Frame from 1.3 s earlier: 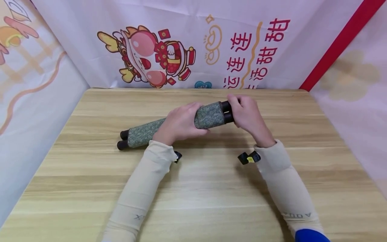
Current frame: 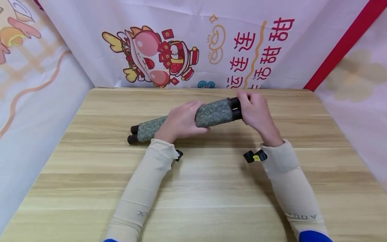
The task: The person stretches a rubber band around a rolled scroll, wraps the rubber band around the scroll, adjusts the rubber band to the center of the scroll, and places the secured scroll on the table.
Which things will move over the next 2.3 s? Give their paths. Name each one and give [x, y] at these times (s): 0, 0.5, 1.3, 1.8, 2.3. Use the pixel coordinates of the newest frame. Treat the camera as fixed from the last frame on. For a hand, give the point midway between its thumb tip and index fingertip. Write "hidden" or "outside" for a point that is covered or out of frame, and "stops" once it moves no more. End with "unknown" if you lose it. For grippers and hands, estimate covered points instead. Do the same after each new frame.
left hand: [205, 116] [207, 116] [201, 116] [194, 121] [192, 123]
right hand: [235, 98] [235, 98] [238, 96] [240, 99] [237, 109]

